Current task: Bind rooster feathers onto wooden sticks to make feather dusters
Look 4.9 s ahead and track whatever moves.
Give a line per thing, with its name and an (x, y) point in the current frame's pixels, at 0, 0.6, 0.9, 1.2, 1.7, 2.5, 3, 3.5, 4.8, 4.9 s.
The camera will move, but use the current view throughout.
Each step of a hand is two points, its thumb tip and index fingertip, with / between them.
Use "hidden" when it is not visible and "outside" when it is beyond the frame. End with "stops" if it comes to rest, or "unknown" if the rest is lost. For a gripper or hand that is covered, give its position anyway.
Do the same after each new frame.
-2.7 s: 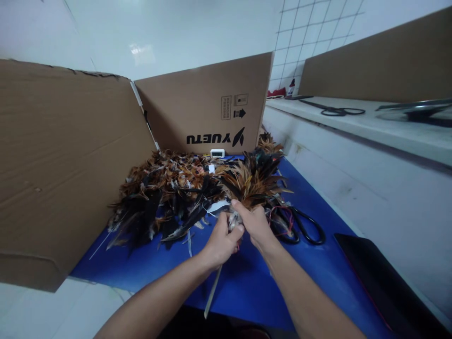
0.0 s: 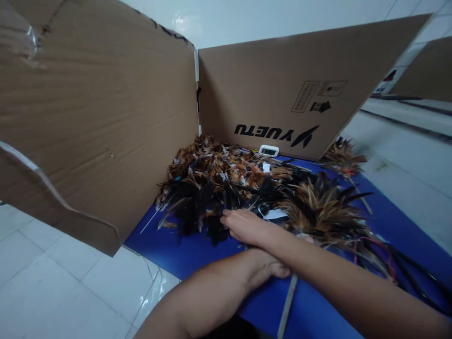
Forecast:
feather duster on a wooden stick: hidden hidden (311, 218) (303, 224) (291, 200) (288, 196) (286, 199) (284, 199) (297, 211) (301, 212)
bunch of black feathers: (215, 209) (205, 204) (220, 187) (250, 164) (444, 177) (388, 264) (371, 257) (366, 256) (377, 254) (383, 256)
right hand: (233, 228)/(226, 226) (208, 202)/(203, 203) (223, 180)/(215, 180) (247, 156)/(241, 155) (426, 157)/(444, 159) (369, 236)/(364, 228) (382, 229)/(368, 218) (360, 232)/(354, 230) (384, 209)/(366, 201) (392, 214)/(374, 211)

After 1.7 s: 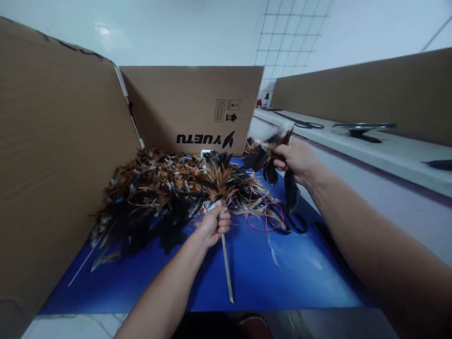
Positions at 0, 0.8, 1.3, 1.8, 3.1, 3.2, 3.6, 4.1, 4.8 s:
feather duster on a wooden stick: (220, 193) (216, 191) (216, 194) (214, 194) (224, 201) (225, 200) (230, 201) stops
bunch of black feathers: (274, 160) (278, 218) (271, 217) (267, 218) (256, 214) (259, 215) (253, 220) (247, 217) (247, 219)
left hand: (223, 201)/(224, 211) (219, 197)/(221, 208) (219, 197)/(220, 208) (219, 197)/(219, 208) (227, 204)/(228, 214) (226, 204)/(230, 213) (229, 204)/(235, 215) (231, 204)/(233, 216) (238, 210)/(236, 220)
right hand: (266, 150)/(272, 150) (267, 203)/(265, 199) (271, 196)/(265, 191) (262, 202)/(260, 202) (256, 185)/(248, 183) (259, 187)/(252, 188) (242, 207)/(239, 206) (238, 205)/(232, 207) (237, 205)/(232, 208)

